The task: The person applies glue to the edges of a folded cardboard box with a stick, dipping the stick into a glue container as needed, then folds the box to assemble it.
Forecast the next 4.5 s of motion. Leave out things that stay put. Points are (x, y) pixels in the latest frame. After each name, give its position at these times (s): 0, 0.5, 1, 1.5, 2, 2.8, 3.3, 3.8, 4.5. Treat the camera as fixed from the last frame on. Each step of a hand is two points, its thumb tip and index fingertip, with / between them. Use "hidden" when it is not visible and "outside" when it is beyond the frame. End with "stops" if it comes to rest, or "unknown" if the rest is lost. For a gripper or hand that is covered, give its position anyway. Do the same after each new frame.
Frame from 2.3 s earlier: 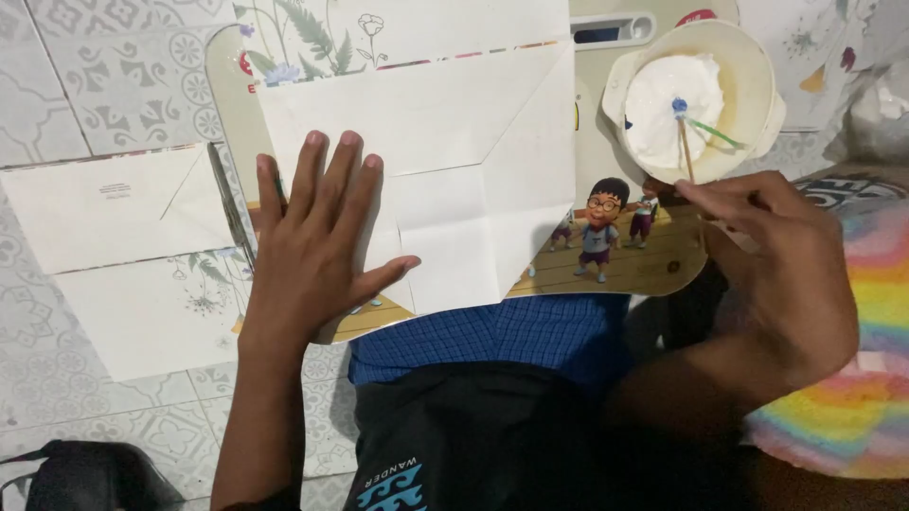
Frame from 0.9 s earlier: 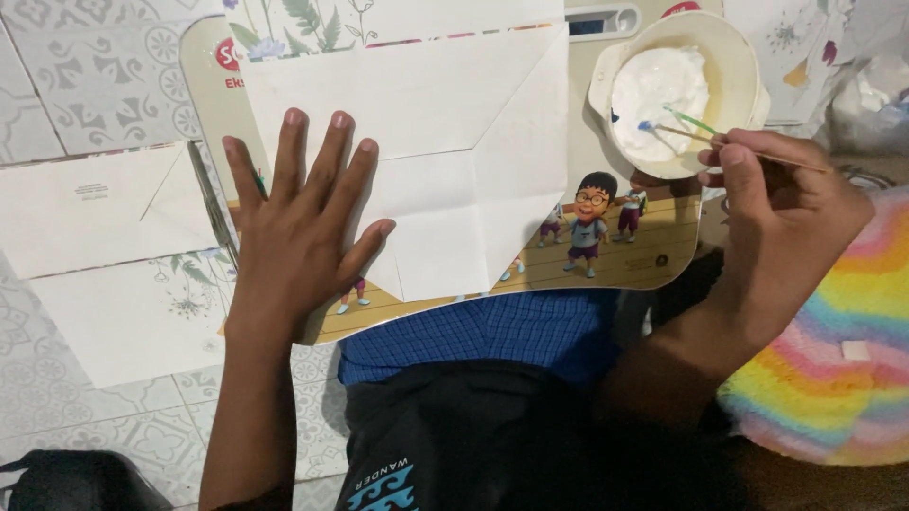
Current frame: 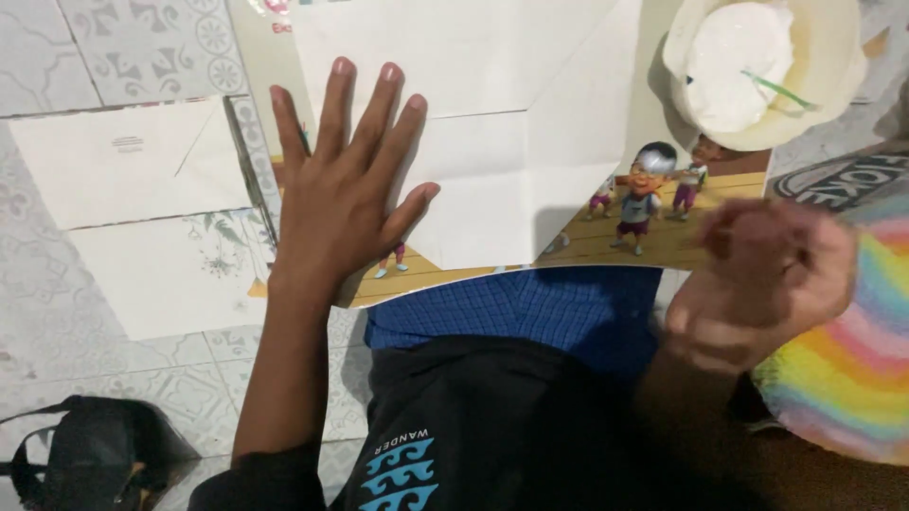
thin wooden glue stick with blue tip: (717, 203) (550, 294) (522, 291) (519, 291) (532, 304) (518, 300) (528, 300) (519, 307) (521, 308)
left hand: (439, 180)/(421, 96) (452, 176)/(434, 92) (450, 173)/(431, 89) (450, 172)/(428, 90) stops
right hand: (670, 297)/(756, 228) (541, 291)/(552, 282) (509, 298)/(516, 282) (508, 297)/(509, 282) (517, 296)/(520, 288) (519, 293)/(515, 290) (523, 290)/(522, 285) (510, 308)/(518, 302) (511, 306)/(521, 302)

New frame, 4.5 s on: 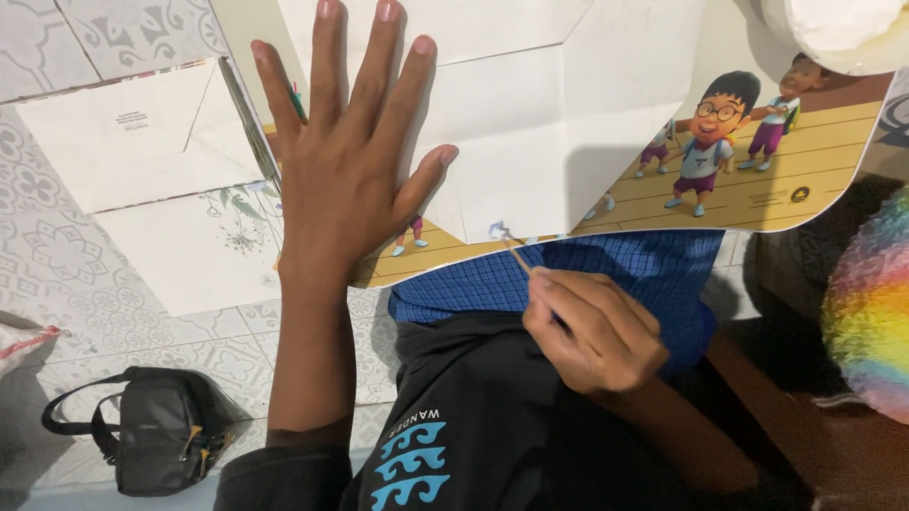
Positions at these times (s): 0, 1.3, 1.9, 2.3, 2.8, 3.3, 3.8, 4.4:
thin wooden glue stick with blue tip: (545, 290) (604, 262) (586, 281) (558, 287) (577, 285) (604, 295) (550, 294) (544, 288)
right hand: (535, 287)/(544, 283) (582, 253)/(598, 246) (559, 258)/(572, 250) (528, 265)/(543, 256) (548, 263)/(565, 255) (590, 255)/(599, 266) (532, 266)/(544, 265) (529, 262)/(539, 257)

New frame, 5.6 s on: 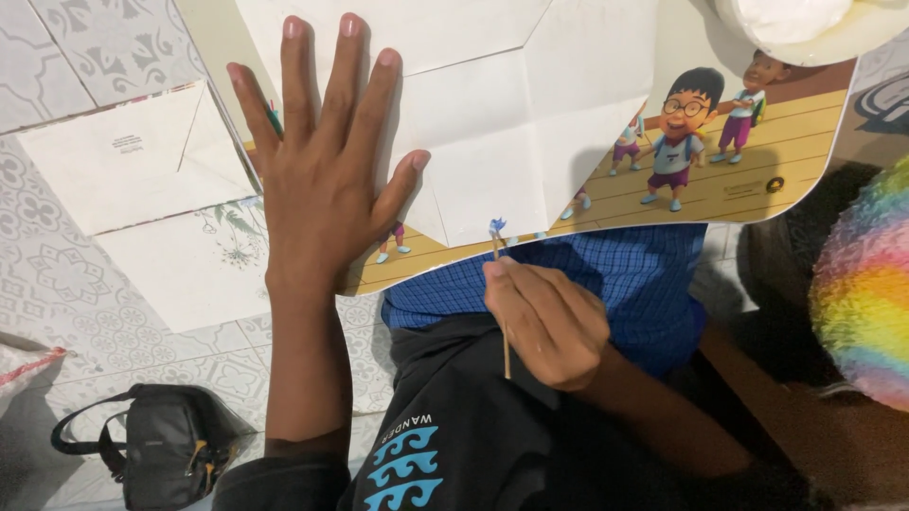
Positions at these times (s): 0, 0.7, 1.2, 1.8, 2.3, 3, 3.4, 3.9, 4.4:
thin wooden glue stick with blue tip: (501, 301) (526, 296) (490, 300) (482, 305) (490, 315) (493, 311) (513, 301) (495, 302) (532, 308)
right hand: (484, 273)/(493, 275) (513, 267)/(519, 269) (480, 277)/(482, 271) (468, 284)/(470, 277) (467, 291)/(474, 284) (472, 289)/(478, 280) (497, 270)/(503, 272) (478, 279)/(483, 274) (514, 285)/(523, 286)

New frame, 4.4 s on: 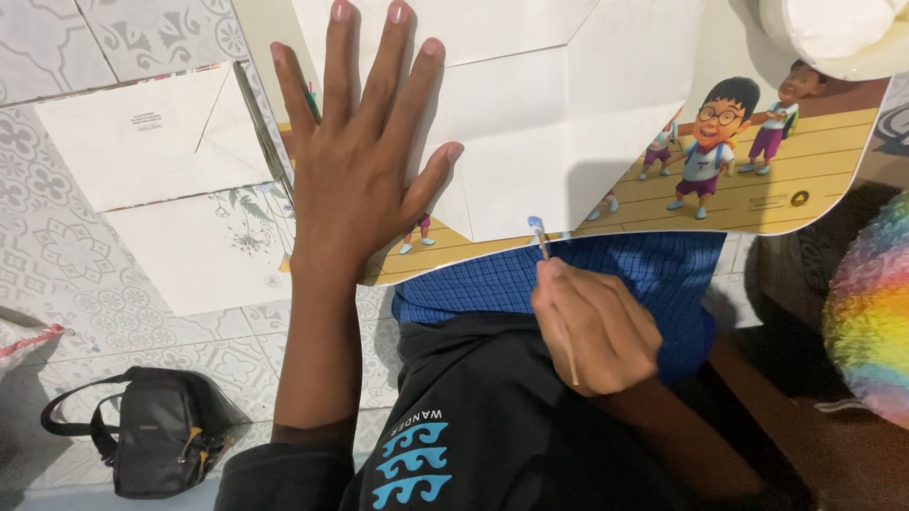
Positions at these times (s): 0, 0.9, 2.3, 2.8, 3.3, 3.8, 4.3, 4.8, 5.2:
thin wooden glue stick with blue tip: (557, 301) (546, 298) (589, 289) (541, 294) (531, 286) (741, 208) outside outside outside
left hand: (464, 132)/(439, 41) (464, 134)/(439, 45) (466, 132)/(441, 44) (465, 133)/(438, 44) (464, 133)/(437, 42) (459, 128)/(430, 37) (440, 118)/(417, 29) (457, 118)/(424, 25) (462, 114)/(430, 29)
right hand: (538, 278)/(549, 278) (530, 270)/(537, 271) (584, 254)/(586, 258) (530, 264)/(536, 270) (520, 259)/(525, 264) (704, 219)/(697, 233) outside outside (872, 39)/(903, 34)

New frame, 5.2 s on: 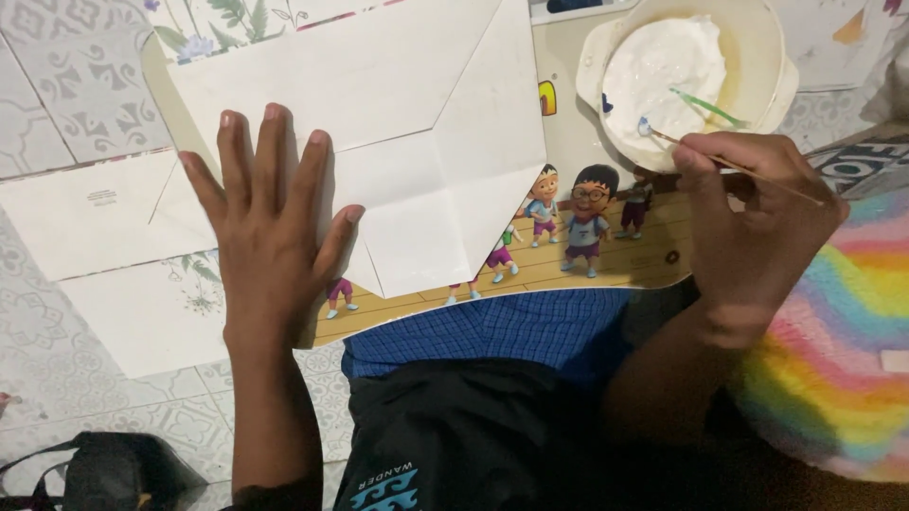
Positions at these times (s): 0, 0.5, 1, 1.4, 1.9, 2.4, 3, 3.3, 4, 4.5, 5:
thin wooden glue stick with blue tip: (733, 165) (746, 167) (785, 168) (602, 271) (562, 271) (555, 277) (566, 271) (556, 271) (561, 266) (556, 271) (575, 269)
right hand: (675, 137)/(696, 134) (690, 133)/(709, 136) (777, 173)/(803, 155) (546, 272)/(546, 268) (516, 269)/(526, 257) (508, 272)/(521, 263) (520, 262)/(528, 258) (516, 271)/(522, 243) (521, 247)/(532, 238) (520, 254)/(529, 244) (534, 261)/(535, 271)

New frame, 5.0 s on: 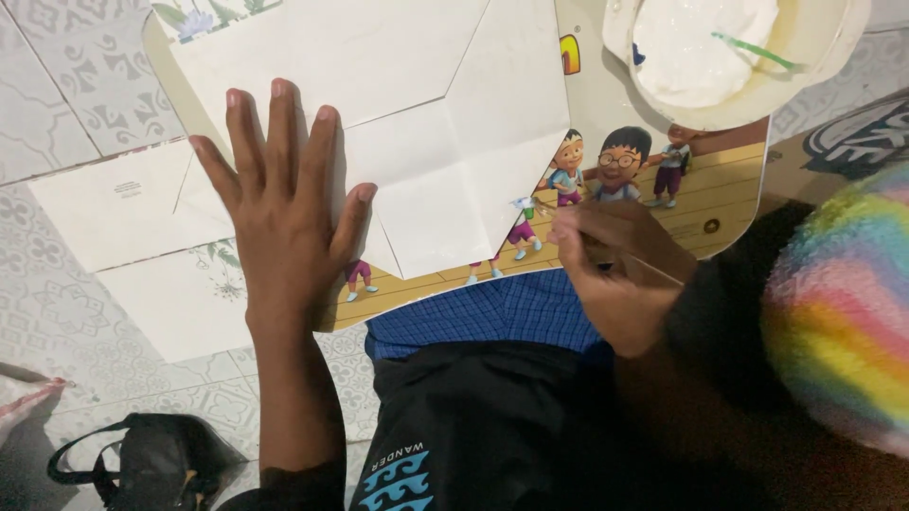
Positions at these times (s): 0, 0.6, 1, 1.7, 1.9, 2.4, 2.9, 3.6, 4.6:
thin wooden glue stick with blue tip: (602, 241) (580, 251) (567, 259) (583, 250) (584, 248) (602, 224) (589, 225) (581, 241) (781, 108)
right hand: (557, 234)/(559, 245) (544, 240)/(551, 223) (531, 235)/(535, 227) (543, 236)/(551, 221) (552, 253)/(552, 226) (553, 215)/(566, 214) (545, 214)/(555, 204) (538, 227)/(550, 213) (735, 72)/(751, 72)

